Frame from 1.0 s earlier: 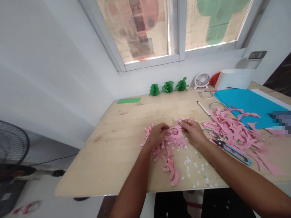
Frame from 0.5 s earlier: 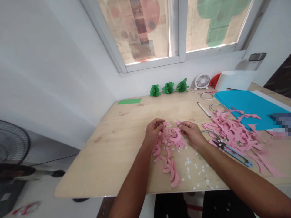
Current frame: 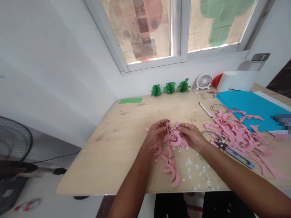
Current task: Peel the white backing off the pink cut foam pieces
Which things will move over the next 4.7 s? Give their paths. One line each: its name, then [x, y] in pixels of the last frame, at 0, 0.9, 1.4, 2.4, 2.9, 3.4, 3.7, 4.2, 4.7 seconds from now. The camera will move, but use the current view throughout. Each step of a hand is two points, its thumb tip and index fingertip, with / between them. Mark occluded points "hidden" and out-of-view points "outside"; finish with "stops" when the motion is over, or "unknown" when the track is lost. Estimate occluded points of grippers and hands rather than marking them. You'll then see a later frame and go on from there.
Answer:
left hand: [168, 129]/[168, 122] [164, 124]/[162, 123] [165, 124]/[164, 122] [173, 136]/[172, 130] [169, 129]/[168, 122] [170, 126]/[169, 128] [169, 126]/[167, 126] [163, 124]/[161, 124] [174, 134]/[172, 135]
right hand: [177, 129]/[178, 130] [176, 131]/[177, 132] [177, 131]/[178, 132] [175, 136]/[174, 135] [178, 129]/[179, 130] [181, 125]/[182, 127] [178, 128]/[179, 129] [175, 131]/[176, 133] [176, 130]/[177, 132]

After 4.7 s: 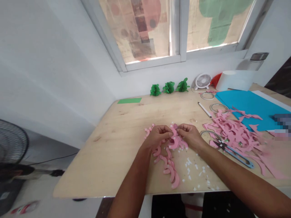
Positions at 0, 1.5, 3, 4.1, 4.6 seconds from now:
left hand: [173, 134]/[171, 135] [175, 136]/[173, 136] [175, 135]/[171, 136] [175, 140]/[175, 139] [173, 141]/[174, 141]

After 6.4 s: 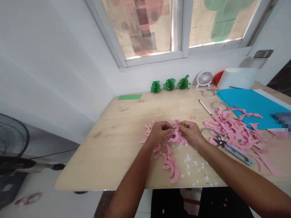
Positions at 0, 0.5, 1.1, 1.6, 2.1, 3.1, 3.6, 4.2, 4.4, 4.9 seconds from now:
left hand: [175, 131]/[173, 131] [175, 130]/[174, 130] [175, 130]/[173, 130] [176, 130]/[173, 130] [173, 130]/[173, 127] [176, 132]/[175, 128] [172, 129]/[174, 124] [171, 130]/[175, 125] stops

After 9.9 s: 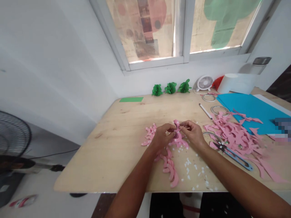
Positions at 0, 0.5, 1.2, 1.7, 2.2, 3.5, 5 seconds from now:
left hand: [173, 134]/[176, 130] [174, 134]/[177, 130] [174, 135]/[177, 131] [174, 135]/[177, 131] [175, 135]/[178, 131] [174, 135]/[178, 131] [174, 129]/[172, 124]

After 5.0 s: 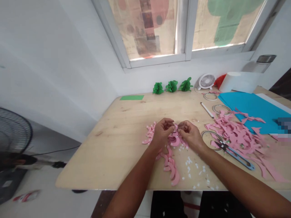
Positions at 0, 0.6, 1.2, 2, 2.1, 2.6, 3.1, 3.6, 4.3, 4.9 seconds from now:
wavy pink foam cutout: [175, 133] [176, 132] [178, 128] [178, 126] [178, 126] [179, 126] [179, 126] [178, 126] [178, 126] [182, 121]
left hand: [176, 128]/[173, 123] [175, 127]/[174, 124] [177, 130]/[176, 126] [177, 129]/[176, 125] [177, 129]/[176, 125] [177, 129]/[177, 124] [177, 128]/[176, 124] [177, 128]/[176, 124] [177, 128]/[177, 125] [183, 133]/[180, 127]
right hand: [177, 130]/[178, 128] [179, 128]/[181, 126] [181, 126]/[180, 125] [181, 125]/[180, 129] [180, 125]/[180, 129] [181, 126]/[180, 130] [181, 126]/[180, 130] [181, 125]/[179, 129] [178, 129]/[179, 130] [183, 123]/[185, 125]

